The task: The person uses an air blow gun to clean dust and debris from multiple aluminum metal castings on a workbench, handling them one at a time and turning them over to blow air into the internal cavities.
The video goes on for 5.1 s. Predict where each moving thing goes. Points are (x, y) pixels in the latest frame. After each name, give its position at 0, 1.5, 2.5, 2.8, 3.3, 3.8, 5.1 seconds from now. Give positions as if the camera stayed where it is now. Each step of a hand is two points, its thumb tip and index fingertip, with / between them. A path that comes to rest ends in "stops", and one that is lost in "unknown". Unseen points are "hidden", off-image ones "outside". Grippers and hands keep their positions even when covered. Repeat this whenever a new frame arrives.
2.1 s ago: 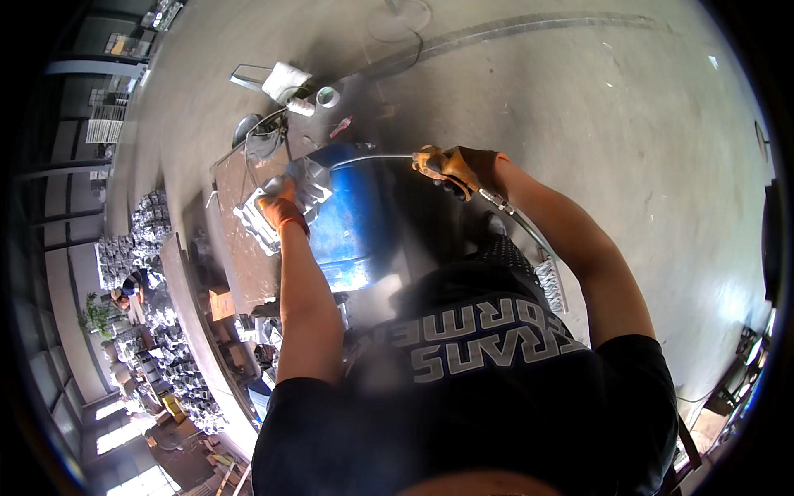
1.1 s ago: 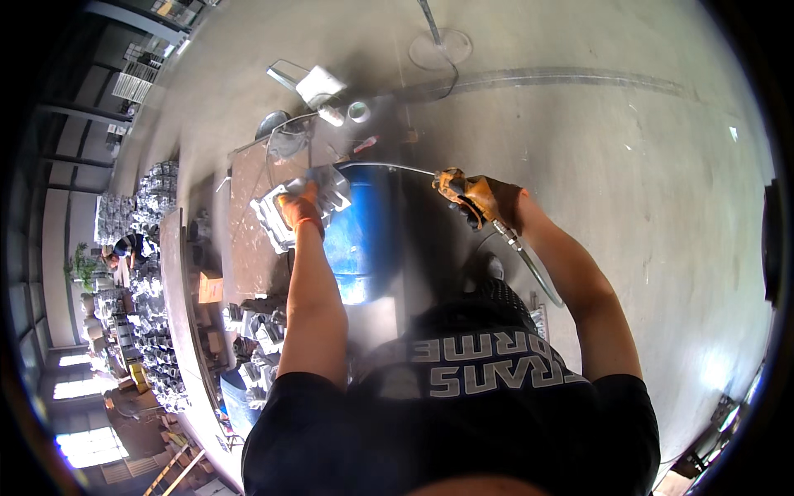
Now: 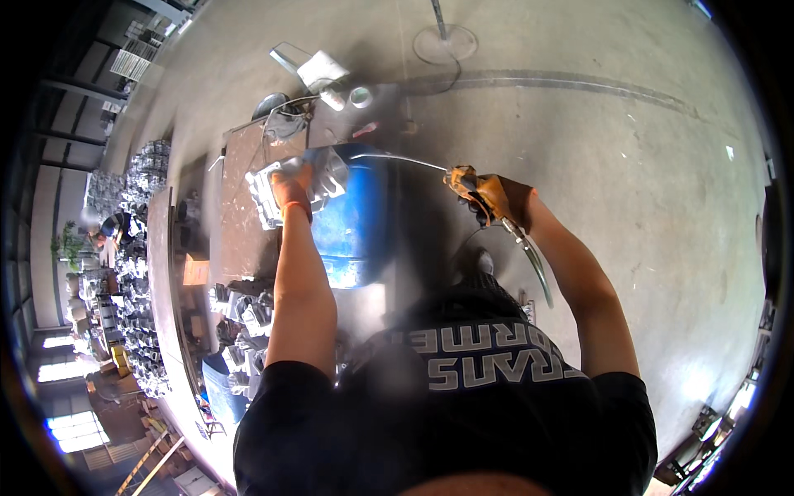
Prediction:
air blow gun with long nozzle: (462, 181) (435, 193) (413, 194) (408, 196) (427, 198) (400, 201) (417, 228)
aluminum housing casting: (296, 186) (301, 185) (286, 199) (288, 201) (282, 204) stops
left hand: (311, 162)/(294, 168) (309, 166)/(296, 166) (284, 186)/(274, 190) (286, 185)/(279, 188) (274, 194)/(269, 200) (277, 194)/(269, 199) (267, 198)/(264, 204)
right hand: (466, 181)/(462, 195) (446, 190)/(442, 202) (434, 205)/(428, 195) (424, 209)/(423, 195) (433, 217)/(422, 196) (416, 209)/(414, 195) (425, 241)/(414, 222)

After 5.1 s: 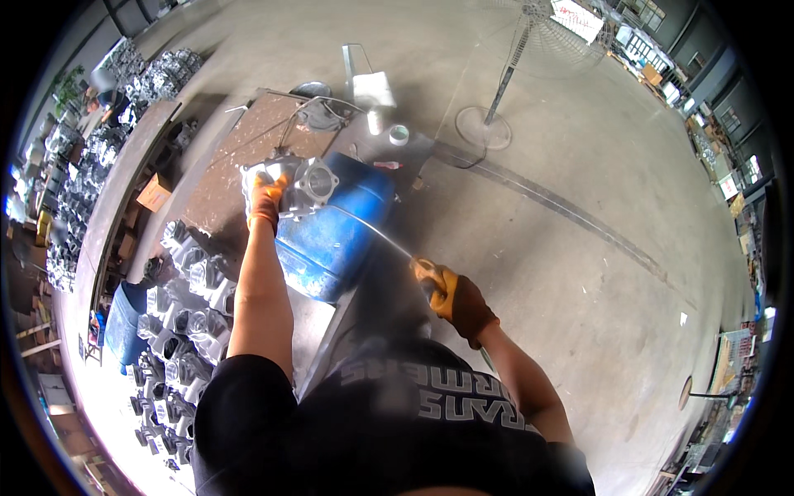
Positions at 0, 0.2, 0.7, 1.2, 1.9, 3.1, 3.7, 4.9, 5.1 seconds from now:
air blow gun with long nozzle: (426, 274) (417, 264) (438, 274) (459, 272) (447, 252) (395, 240) (385, 247) (389, 262) (397, 246)
aluminum housing casting: (290, 186) (296, 185) (312, 181) (308, 214) (323, 213) stops
left hand: (286, 171)/(277, 175) (292, 174)/(279, 175) (315, 189)/(305, 169) (309, 234)/(313, 231) (292, 211)/(293, 214) (291, 215)/(289, 223) (292, 212)/(288, 223) (295, 217)/(276, 220) (294, 216)/(278, 219)
right hand: (428, 288)/(424, 268) (426, 283)/(419, 266) (436, 286)/(436, 273) (465, 288)/(455, 276) (446, 267)/(441, 267) (393, 249)/(395, 241) (390, 250)/(387, 250) (386, 266)/(380, 258) (405, 253)/(399, 255)

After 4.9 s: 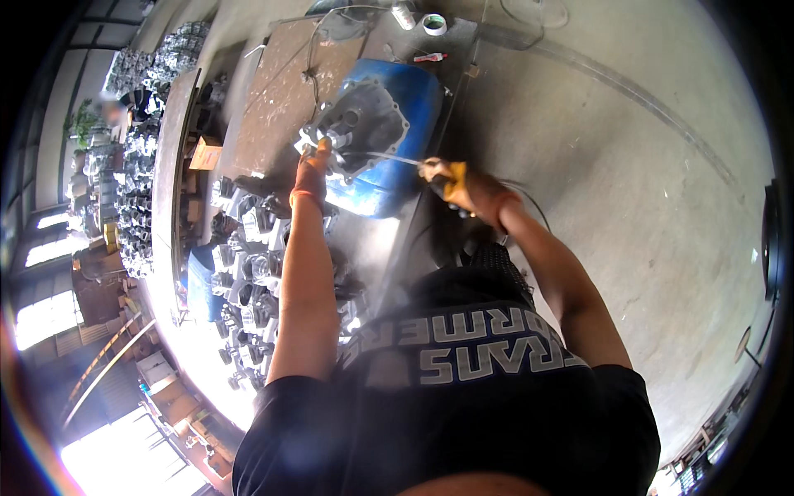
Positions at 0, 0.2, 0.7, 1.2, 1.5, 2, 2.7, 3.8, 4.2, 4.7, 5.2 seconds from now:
air blow gun with long nozzle: (434, 172) (438, 154) (481, 174) (476, 124) (456, 139) (502, 164) (411, 160) (449, 131) (483, 133) (499, 127) (455, 43)
aluminum housing casting: (356, 128) (354, 131) (357, 128) (358, 129) (358, 129) (355, 129) (352, 136) (353, 133) (360, 135) (356, 135) (333, 151)
left hand: (325, 142)/(311, 149) (326, 141)/(313, 147) (329, 140)/(322, 144) (315, 140)/(325, 145) (301, 140)/(324, 143) (316, 147)/(325, 151) (319, 158)/(321, 156) (322, 155)/(312, 150) (324, 159)/(323, 151) (310, 130)/(324, 125) (376, 153)/(371, 151)
right hand: (431, 178)/(424, 169) (448, 161)/(444, 163) (490, 172)/(489, 176) (472, 129)/(470, 130) (465, 152)/(456, 147) (508, 177)/(506, 166) (417, 164)/(414, 160) (463, 138)/(452, 137) (491, 154)/(484, 145) (499, 139)/(494, 135) (451, 48)/(447, 42)

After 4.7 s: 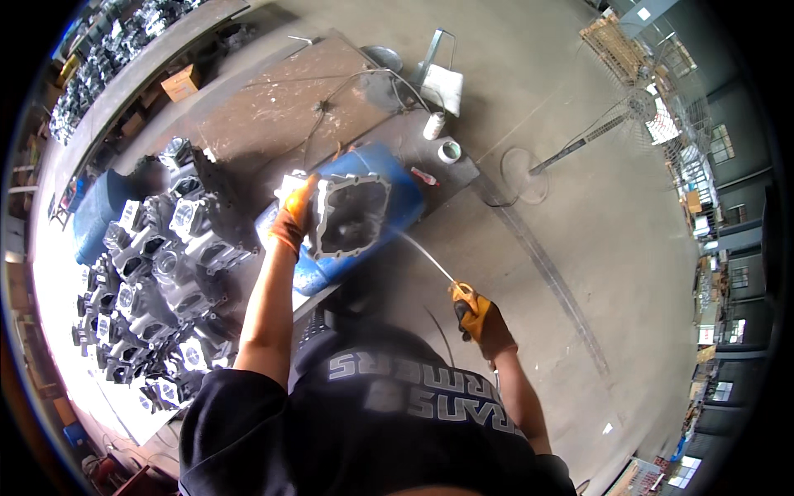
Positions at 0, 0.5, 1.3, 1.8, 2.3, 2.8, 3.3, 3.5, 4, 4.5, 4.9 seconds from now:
air blow gun with long nozzle: (463, 300) (478, 214) (333, 146) (437, 64) (453, 116) (454, 187) (454, 222) (457, 225) (459, 190) (307, 129) (383, 140)
aluminum housing casting: (337, 215) (303, 205) (306, 240) (316, 251) (299, 234) (284, 204) (284, 204) (284, 208) (285, 209) (275, 199) (256, 146)
left hand: (305, 178)/(319, 183) (339, 239)/(336, 233) (326, 275)/(333, 259) (341, 285)/(344, 271) (314, 287)/(315, 275) (261, 219)/(247, 204) (266, 205)/(270, 198) (241, 212)/(253, 201) (282, 211)/(274, 201) (270, 200)/(266, 196) (251, 141)/(241, 142)
right hand: (458, 311)/(453, 301) (473, 218)/(471, 207) (332, 159)/(335, 159) (432, 77)/(432, 76) (450, 115)/(461, 120) (452, 188)/(445, 178) (455, 224)/(446, 219) (464, 233)/(452, 218) (463, 192)/(448, 176) (312, 133)/(322, 128) (374, 154)/(372, 156)

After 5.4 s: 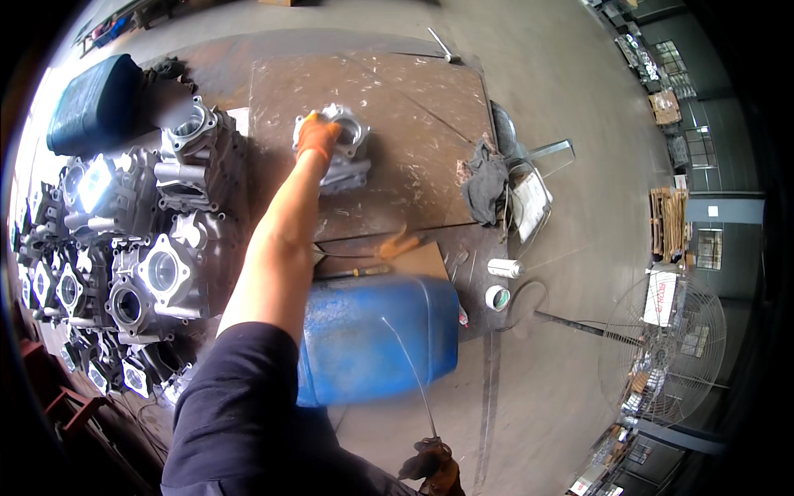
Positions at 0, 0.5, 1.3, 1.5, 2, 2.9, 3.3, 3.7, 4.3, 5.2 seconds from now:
air blow gun with long nozzle: (431, 451) (429, 435) (457, 486) (468, 490) outside (415, 471) (435, 439) (424, 419) (412, 434) (418, 451)
aluminum housing casting: (334, 149) (342, 112) stops
aluminum housing casting: (186, 265) (186, 265) (241, 296) (314, 331) (379, 346) (305, 309) (317, 359) (322, 377) (325, 381) (307, 364)
left hand: (336, 126)/(326, 120) (190, 200)/(183, 160) (246, 298)/(241, 275) (330, 340)/(331, 328) (358, 380)/(356, 368) (297, 272)/(293, 251) (306, 352)/(306, 302) (300, 382)/(296, 332) (302, 391)/(295, 342) (294, 367)/(280, 309)
right hand: (418, 459)/(419, 442) (422, 440)/(420, 424) (457, 489)/(457, 470) outside/(463, 481) outside (409, 474)/(401, 471) (409, 448)/(409, 438) (404, 436)/(403, 423) (407, 438)/(398, 436) (414, 457)/(409, 454)

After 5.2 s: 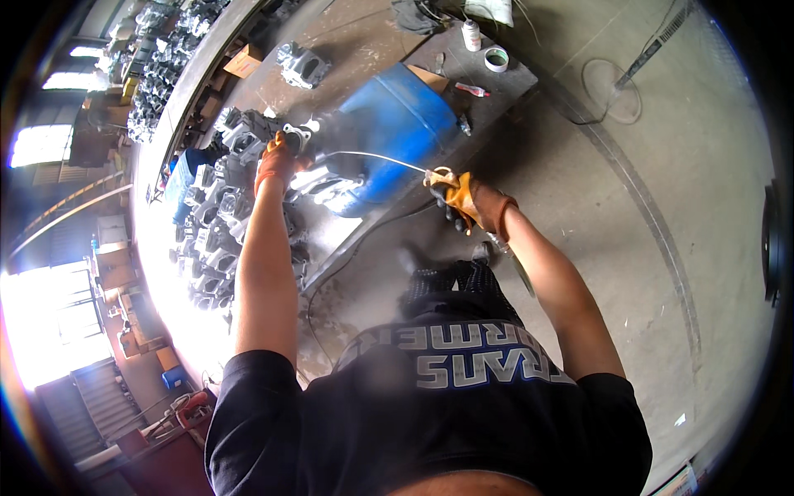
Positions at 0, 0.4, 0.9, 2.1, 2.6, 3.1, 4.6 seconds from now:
air blow gun with long nozzle: (443, 185) (434, 183) (470, 183) (439, 171) (477, 185) (452, 172) (453, 171)
aluminum housing casting: (323, 161) (322, 161) (326, 157) (323, 160) (339, 160) stops
left hand: (308, 161)/(280, 132) (307, 163)/(279, 133) (308, 163)/(281, 130) (306, 168)/(284, 137) (325, 150)/(298, 112) (317, 152)/(296, 116) (311, 139)/(303, 127)
right hand: (439, 192)/(439, 196) (429, 195)/(428, 200) (462, 177)/(461, 196) (431, 181)/(430, 176) (471, 181)/(470, 198) (445, 199)/(445, 193) (449, 181)/(449, 186)

